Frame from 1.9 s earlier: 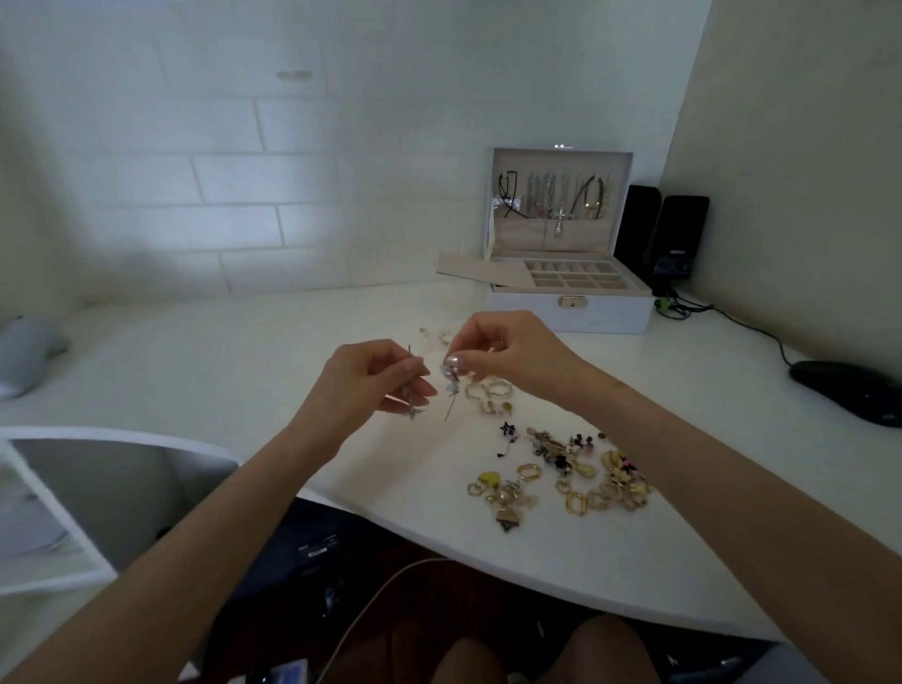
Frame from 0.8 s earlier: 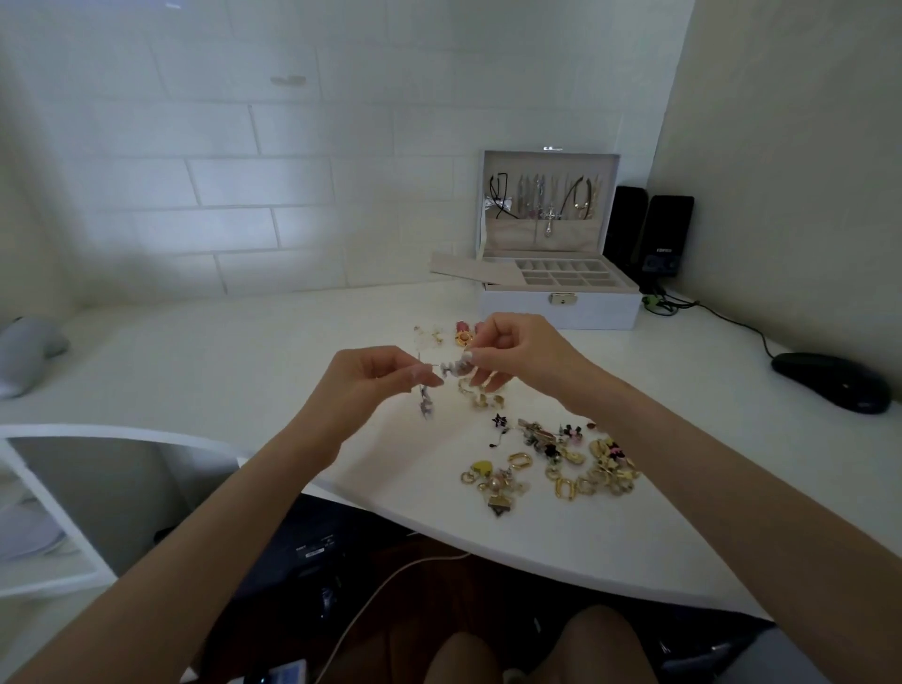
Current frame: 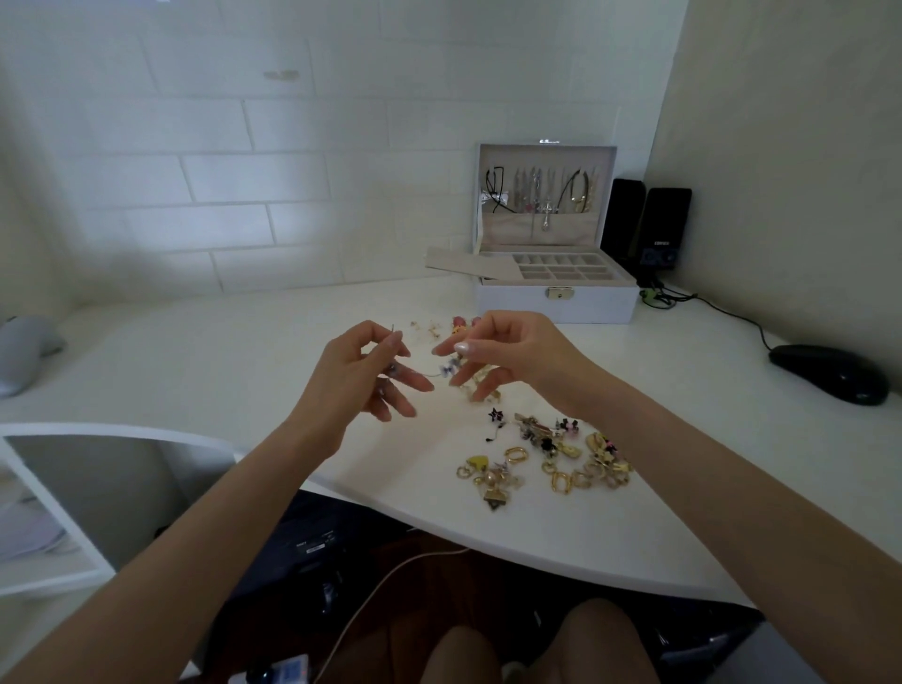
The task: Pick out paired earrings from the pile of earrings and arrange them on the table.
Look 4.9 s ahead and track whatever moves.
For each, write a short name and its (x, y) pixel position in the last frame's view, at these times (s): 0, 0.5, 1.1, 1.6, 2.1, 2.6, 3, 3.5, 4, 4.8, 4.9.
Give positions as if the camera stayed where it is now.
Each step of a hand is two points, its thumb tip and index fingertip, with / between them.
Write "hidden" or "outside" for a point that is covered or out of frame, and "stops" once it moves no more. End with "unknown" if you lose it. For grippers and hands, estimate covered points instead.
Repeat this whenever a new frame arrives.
silver-blue star dangle earring: (390, 372) (395, 376) (407, 381) (416, 385) (426, 365) (422, 357) stops
silver-blue star dangle earring: (451, 367) (455, 371) (436, 380) (441, 371) (440, 359) (448, 351) stops
black flower dangle earring: (496, 417) (496, 417) (496, 417) (496, 417) (496, 417) (496, 417) (494, 413) (505, 396) (502, 392) (496, 383) (499, 384)
black flower dangle earring: (547, 444) (547, 444) (547, 444) (547, 444) (547, 444) (547, 444) (547, 444) (547, 444) (555, 430) (568, 409) (572, 396)
left hand: (399, 332)/(405, 355) (414, 392)/(408, 375) (421, 368)/(406, 377) (431, 361)/(418, 367) (424, 346)/(422, 343) (501, 404)/(500, 394) (497, 410)/(496, 405) (508, 394)/(516, 388) (514, 396)/(511, 391) (505, 383)/(510, 380) (506, 385)/(514, 381)
right hand: (457, 348)/(464, 356) (447, 355)/(458, 360) (430, 359)/(437, 365) (431, 349)/(438, 358) (434, 335)/(447, 338) (502, 394)/(503, 396) (549, 413)/(543, 408) (562, 405)/(565, 404) (548, 442)/(552, 435) (567, 411)/(559, 401) (574, 397)/(562, 389)

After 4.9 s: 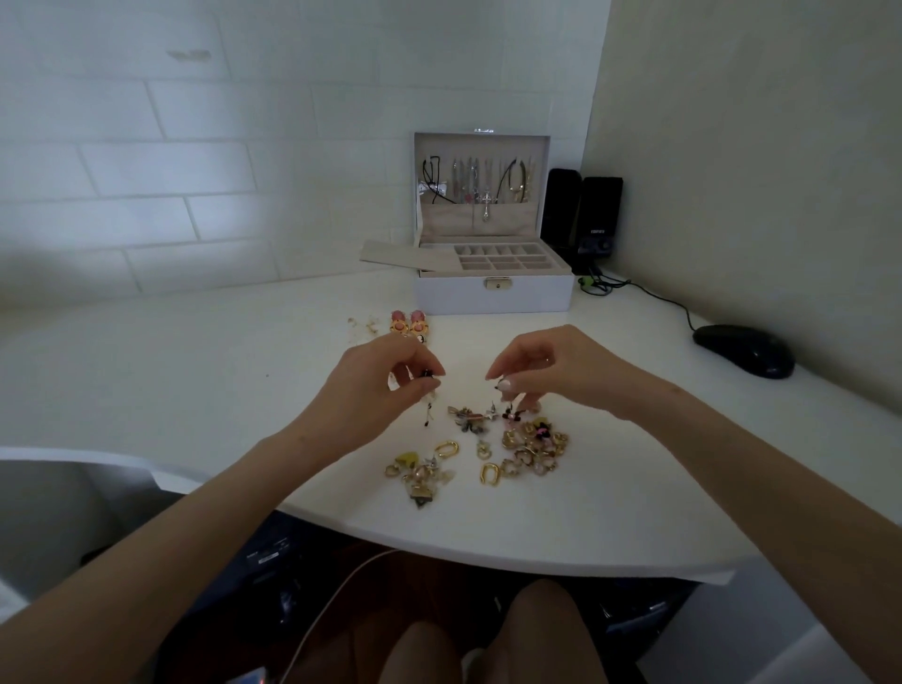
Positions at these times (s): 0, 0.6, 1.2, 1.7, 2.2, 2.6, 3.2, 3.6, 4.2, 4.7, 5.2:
silver-blue star dangle earring: (383, 347) (383, 347) (383, 347) (383, 347) (383, 349) (384, 351) (369, 355) stops
black flower dangle earring: (427, 378) (436, 378) (361, 376) (343, 414) (350, 400) (349, 396) (349, 396) (349, 396) (343, 393) (357, 389) (355, 387)
black flower dangle earring: (502, 386) (498, 379) (400, 377) (367, 411) (366, 396) (365, 396) (365, 396) (365, 396) (365, 396) (368, 390) (366, 388)
left hand: (434, 379)/(441, 374) (441, 376)/(447, 372) (366, 376)/(369, 365) (340, 415)/(344, 411) (345, 379)/(351, 372) (319, 365)/(355, 348) (318, 355)/(358, 353) (322, 360)/(358, 345) (328, 394)/(335, 390) (334, 399)/(356, 389) (409, 467)/(420, 458)
right hand: (503, 387)/(491, 380) (496, 376)/(494, 371) (399, 385)/(388, 367) (366, 413)/(361, 401) (365, 380)/(356, 374) (405, 347)/(380, 349) (404, 352)/(357, 347) (403, 359)/(367, 358) (395, 354)/(358, 360) (400, 370)/(361, 376) (460, 400)/(445, 400)

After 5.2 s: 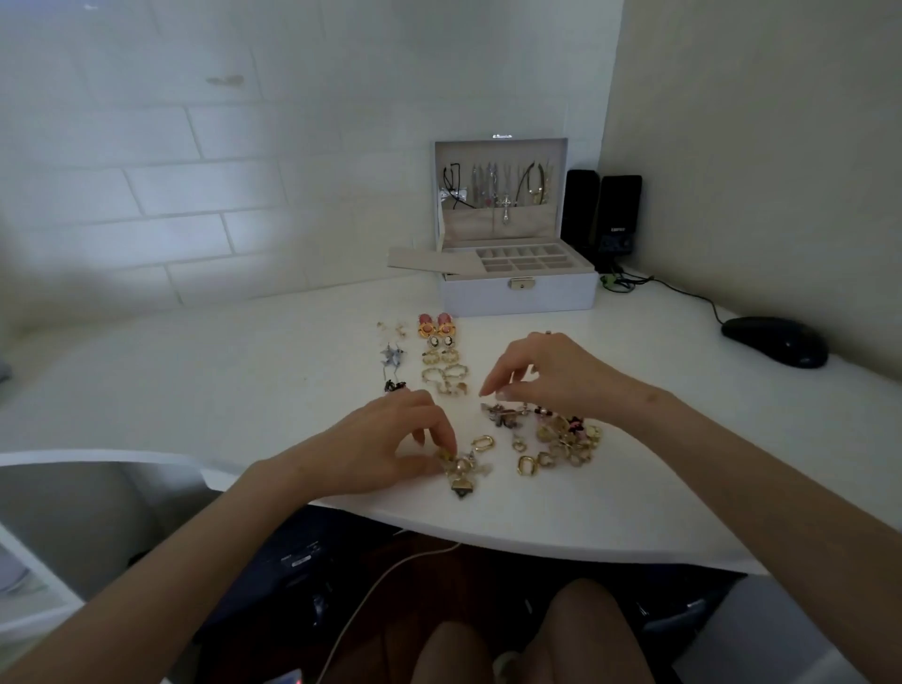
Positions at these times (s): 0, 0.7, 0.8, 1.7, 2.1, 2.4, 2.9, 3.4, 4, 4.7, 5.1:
red stud earring: hidden hidden hidden (516, 385) (503, 377) (509, 383) (483, 385) (366, 351) (353, 336) (342, 324) (336, 324)
red stud earring: hidden hidden hidden hidden hidden hidden (537, 386) (401, 344) (377, 332) (356, 322) (356, 322)
left hand: (448, 461)/(458, 452) (485, 433)/(483, 434) (481, 419)/(482, 425) (515, 388)/(518, 379) (508, 382)/(503, 374) (510, 389)/(504, 384) (483, 391)/(491, 383) (367, 354)/(368, 350) (338, 329)/(342, 325) (343, 322)/(332, 313) (419, 360)/(413, 354)
right hand: (493, 396)/(478, 396) (500, 412)/(497, 407) (500, 420)/(498, 409) (571, 404)/(551, 399) (562, 428)/(552, 415) (560, 426)/(558, 416) (537, 401)/(521, 378) (404, 354)/(402, 343) (356, 327)/(352, 321) (377, 308)/(371, 312) (473, 367)/(463, 368)

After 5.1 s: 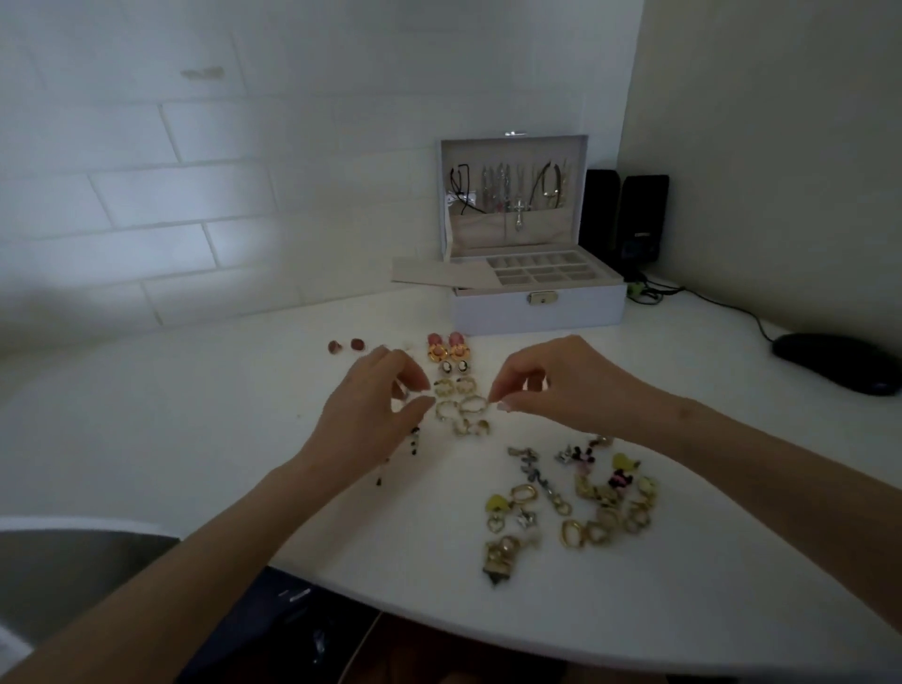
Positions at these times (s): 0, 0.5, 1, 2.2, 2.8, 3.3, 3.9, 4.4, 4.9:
gold pearl stud earring: hidden hidden hidden (426, 410) (335, 361) stops
gold pearl stud earring: hidden (525, 538) (600, 417) (482, 405) (361, 363) stops
left hand: (432, 394)/(425, 389) (518, 555)/(512, 535) (549, 543)/(535, 526) (435, 419)/(426, 413) (334, 362)/(330, 359) (325, 355)/(326, 356) (317, 350)/(314, 335) (328, 340)/(335, 339) (321, 362)/(323, 358)
right hand: (499, 404)/(486, 406) (520, 545)/(508, 526) (597, 417)/(599, 419) (488, 412)/(481, 396) (353, 356)/(360, 350) (356, 326)/(357, 328) (359, 335)/(355, 337) (342, 335)/(352, 334) (353, 361)/(354, 348)

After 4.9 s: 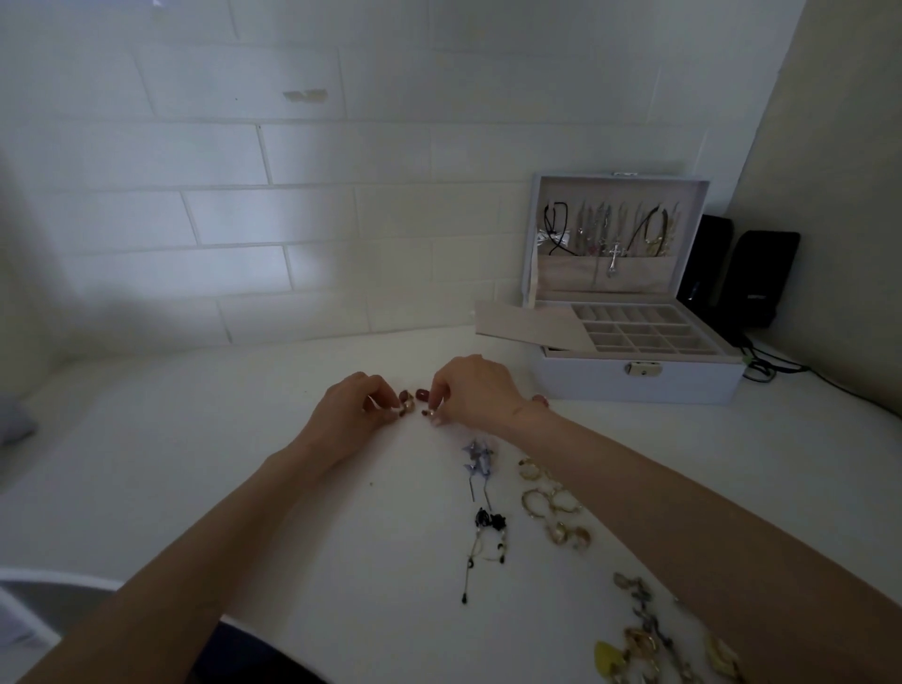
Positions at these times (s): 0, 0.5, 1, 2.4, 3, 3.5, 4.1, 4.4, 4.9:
triangular metallic earring: outside outside outside outside (666, 673) (645, 641) (647, 626) (641, 627) (629, 630)
triangular metallic earring: hidden hidden hidden hidden hidden hidden outside (803, 681) (780, 679)
left hand: (392, 411)/(395, 407) (395, 415)/(396, 414) (498, 519)/(492, 507) outside (677, 681)/(660, 652) (648, 666)/(632, 606) (629, 626)/(640, 602) (613, 616)/(629, 600) (603, 620)/(618, 599)
right hand: (426, 417)/(427, 400) (425, 404)/(433, 391) (528, 475)/(529, 470) (696, 619)/(688, 607) outside/(739, 672) outside/(736, 677) outside/(725, 663) (750, 648)/(720, 641) (716, 643)/(693, 609)

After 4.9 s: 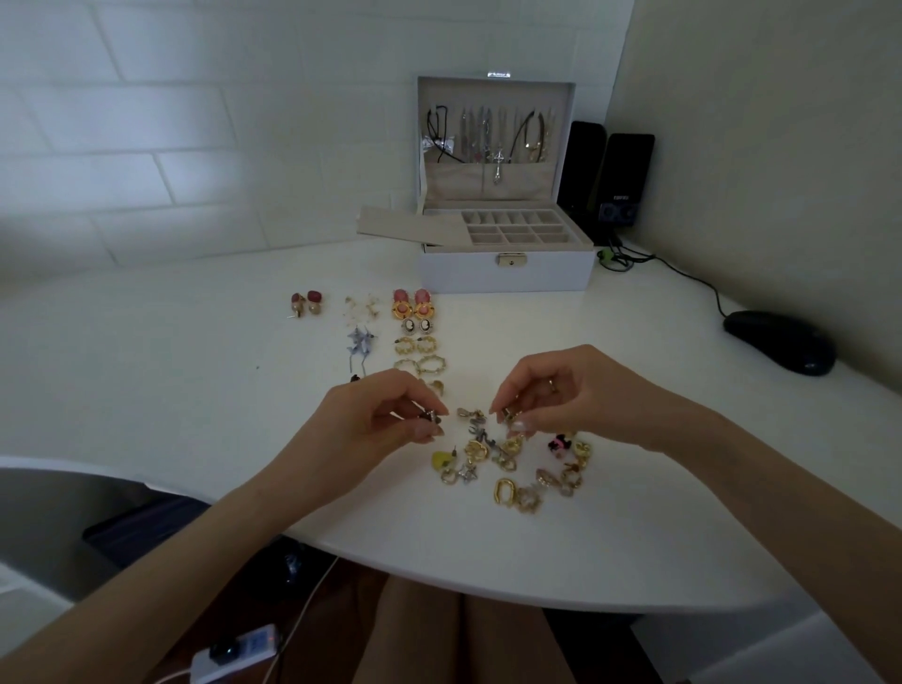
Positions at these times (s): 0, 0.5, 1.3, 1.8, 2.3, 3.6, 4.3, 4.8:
triangular metallic earring: (430, 416) (429, 419) (423, 411) (304, 342) (294, 325) stops
triangular metallic earring: (509, 416) (504, 413) (488, 373) (347, 330) (313, 320) stops
small silver drop earring: (478, 432) (478, 432) (478, 432) (478, 432) (478, 432) (478, 432) (483, 432) (453, 385)
left hand: (430, 428)/(441, 411) (429, 430)/(439, 416) (418, 416)/(431, 407) (304, 336)/(307, 336) (294, 321)/(296, 318) (440, 443)/(433, 430) (487, 428)/(483, 420) (462, 374)/(452, 368)
right hand: (510, 431)/(496, 411) (504, 416)/(505, 404) (489, 378)/(467, 359) (349, 345)/(344, 322) (322, 320)/(312, 298) (499, 388)/(489, 378) (502, 412)/(497, 404) (475, 407)/(477, 401)

